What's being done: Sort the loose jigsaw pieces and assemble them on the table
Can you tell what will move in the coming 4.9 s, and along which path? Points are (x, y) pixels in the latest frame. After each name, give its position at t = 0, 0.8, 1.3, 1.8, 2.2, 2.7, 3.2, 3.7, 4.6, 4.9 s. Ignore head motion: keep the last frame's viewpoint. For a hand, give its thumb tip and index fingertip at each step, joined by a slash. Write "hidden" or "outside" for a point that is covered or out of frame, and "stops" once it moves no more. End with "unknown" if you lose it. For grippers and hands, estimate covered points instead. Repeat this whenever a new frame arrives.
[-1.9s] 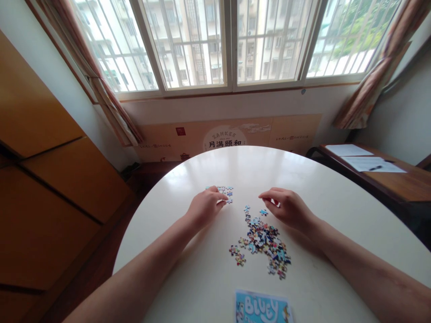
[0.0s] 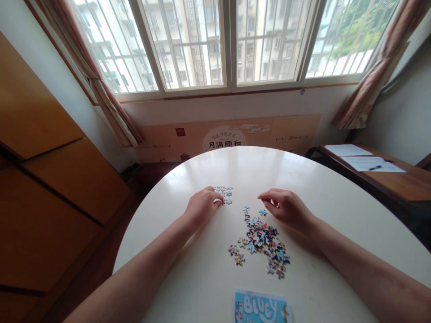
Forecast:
sky blue jigsaw piece: hidden hidden hidden hidden (263, 224) (265, 210) stops
pale multicoloured jigsaw piece: hidden hidden hidden hidden hidden hidden hidden (247, 222) (214, 192) (213, 201)
left hand: (219, 202)/(224, 203) (236, 215)/(244, 216) (240, 227)/(256, 228) (240, 223)/(253, 229) (238, 223)/(252, 231) (238, 219)/(251, 225) (236, 217)/(247, 222) (242, 223)/(251, 228) (214, 194)/(211, 203) (213, 200)/(207, 210)
right hand: (266, 201)/(259, 201) (267, 218)/(257, 223) (268, 220)/(255, 225) (267, 212)/(258, 216) (269, 223)/(262, 230) (273, 217)/(268, 221) (274, 229)/(269, 229) (276, 231)/(275, 232) (267, 199)/(263, 199) (270, 197)/(266, 196)

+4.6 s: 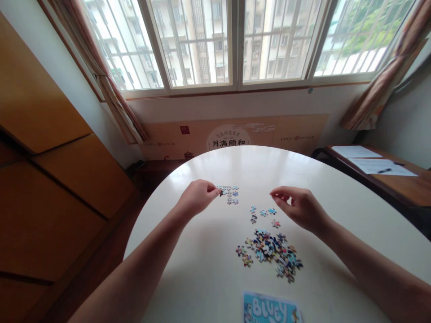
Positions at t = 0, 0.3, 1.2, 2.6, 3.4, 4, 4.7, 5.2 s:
pale multicoloured jigsaw piece: (221, 191) (220, 200) (223, 201) hidden hidden (223, 201) stops
dark patterned jigsaw piece: hidden hidden hidden (281, 235) (263, 212) (212, 179) (214, 197) (213, 195)
left hand: (221, 193)/(217, 201) (220, 198)/(213, 208) (218, 202)/(223, 201) (231, 204)/(236, 205) (259, 219)/(259, 218) (209, 181)/(209, 182) (210, 197)/(210, 200) (211, 194)/(210, 198)
right hand: (275, 199)/(271, 199) (279, 197)/(274, 197) (278, 199)/(272, 199) (291, 239)/(277, 238) (267, 217)/(269, 217) (279, 196)/(277, 197) (283, 191)/(282, 192) (281, 191)/(281, 193)

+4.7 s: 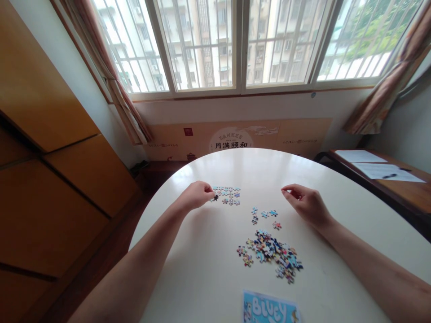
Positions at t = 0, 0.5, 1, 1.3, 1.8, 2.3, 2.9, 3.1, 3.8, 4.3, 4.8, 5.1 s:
left hand: (212, 197)/(212, 200) (213, 195)/(212, 198) (216, 196)/(215, 200) (215, 191)/(215, 194) (216, 199)/(217, 197) (216, 201)/(219, 200) (209, 197)/(211, 199) (209, 200)/(211, 200) (218, 202)/(221, 202) (217, 199)/(218, 199) (210, 198)/(212, 200) (210, 199)/(211, 200)

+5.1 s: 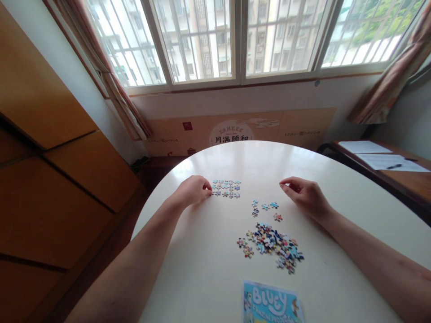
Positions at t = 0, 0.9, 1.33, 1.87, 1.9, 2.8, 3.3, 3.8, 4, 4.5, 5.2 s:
left hand: (210, 192)/(211, 194) (217, 193)/(219, 194) (223, 195)/(227, 196) (222, 194)/(225, 194) (222, 194)/(225, 194) (228, 196)/(231, 197) (231, 196)/(234, 196) (233, 196)/(237, 200) (234, 194)/(237, 195) (244, 212)/(235, 217) (244, 221)/(230, 222)
right hand: (281, 186)/(281, 187) (281, 186)/(281, 187) (281, 186)/(280, 187) (281, 187)/(280, 187) (281, 187)/(280, 187) (281, 186)/(280, 188) (281, 186)/(280, 187) (281, 186)/(280, 187) (284, 185)/(281, 186) (294, 234)/(284, 231) (294, 227)/(291, 226)

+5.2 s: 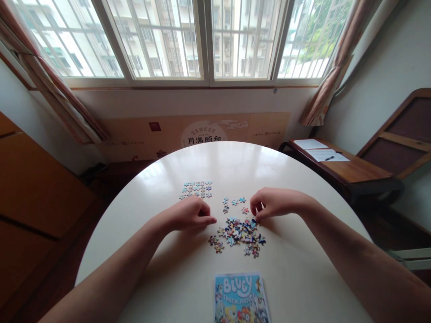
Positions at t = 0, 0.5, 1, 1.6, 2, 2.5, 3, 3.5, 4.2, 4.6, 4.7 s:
blue jigsaw piece: (249, 223) (248, 215) (240, 210) (228, 211) (218, 211) (217, 215) (219, 217) (222, 214) (229, 208) stops
dark blue jigsaw piece: (254, 222) (253, 216) (246, 210) (241, 209) (257, 205) (257, 207) hidden hidden hidden hidden hidden
left hand: (215, 222)/(201, 226) (214, 221)/(202, 225) (223, 210)/(223, 212) (226, 208)/(224, 219) (216, 208)/(213, 218) (217, 212)/(211, 221) (217, 214)/(213, 219) (215, 218)/(222, 219) (219, 217)/(227, 217) stops
right hand: (258, 219)/(257, 219) (262, 218)/(263, 217) (252, 212)/(253, 210) (247, 213)/(248, 210) (261, 203)/(258, 205) (259, 201)/(255, 203) (245, 215)/(237, 216) (242, 201)/(240, 205) (256, 208)/(252, 210) (262, 236)/(263, 233) (264, 237)/(264, 234)

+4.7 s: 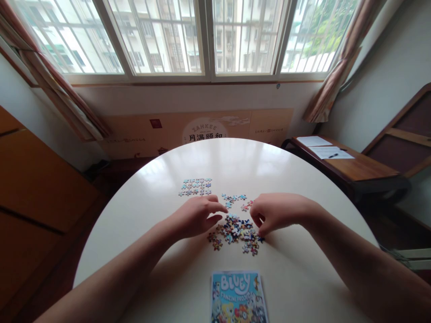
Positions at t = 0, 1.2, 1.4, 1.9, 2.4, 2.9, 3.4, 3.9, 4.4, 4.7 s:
navy and white jigsaw piece: (261, 239) hidden hidden hidden (261, 235) (264, 230) (266, 224) stops
reddish purple jigsaw piece: hidden hidden hidden hidden hidden (250, 224) (231, 201) (219, 215) (215, 220) (211, 215)
left hand: (219, 217)/(228, 216) (233, 236)/(251, 243) (230, 232)/(246, 242) (226, 219)/(236, 223) (206, 193)/(214, 196) (201, 187)/(208, 188) (215, 213)/(218, 219) (198, 213)/(199, 220) (210, 218)/(213, 218) (209, 215)/(213, 219)
right hand: (263, 235)/(263, 232) (255, 237)/(252, 233) (254, 237)/(249, 233) (262, 231)/(259, 231) (269, 234)/(265, 237) (257, 229)/(255, 229) (234, 203)/(229, 201) (222, 214)/(217, 215) (246, 181)/(240, 179) (277, 166)/(273, 159)

